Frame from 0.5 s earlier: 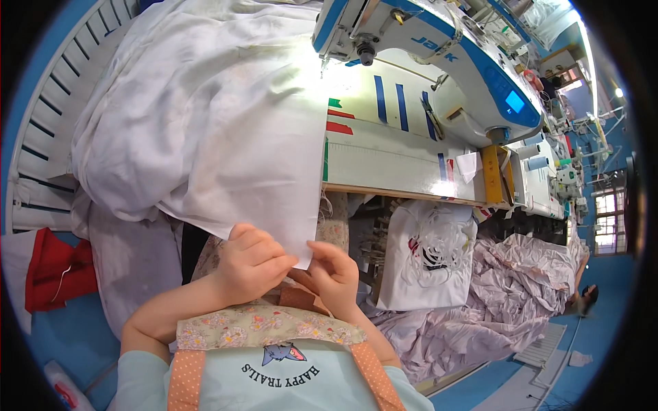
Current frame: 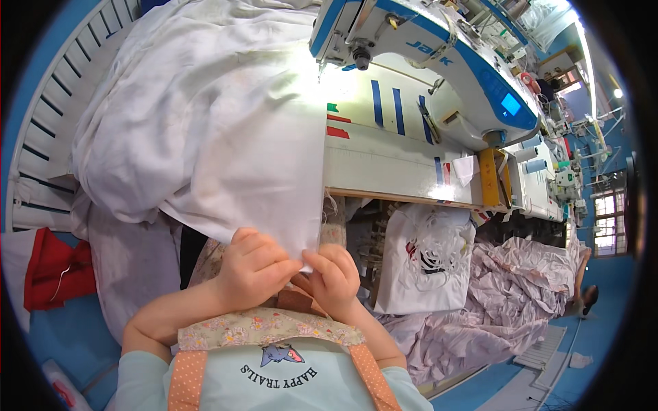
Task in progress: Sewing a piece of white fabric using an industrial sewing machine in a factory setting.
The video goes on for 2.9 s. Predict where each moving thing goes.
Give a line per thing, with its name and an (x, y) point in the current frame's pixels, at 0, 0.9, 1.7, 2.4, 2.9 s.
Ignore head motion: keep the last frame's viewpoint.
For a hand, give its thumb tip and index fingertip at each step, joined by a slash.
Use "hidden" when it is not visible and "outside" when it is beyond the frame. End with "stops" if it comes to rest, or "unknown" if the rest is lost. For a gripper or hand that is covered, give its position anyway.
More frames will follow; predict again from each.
large white fabric: (221, 121) (218, 103) (240, 74) (242, 57) (225, 53)
left hand: (284, 269)/(292, 267) (205, 227)/(211, 197) (207, 95)/(204, 87) (226, 46)/(223, 41) (268, 112)/(276, 64)
right hand: (313, 263)/(309, 249) (319, 249)/(310, 243) (324, 219)/(316, 211) (331, 134)/(321, 126) (330, 117)/(329, 114)

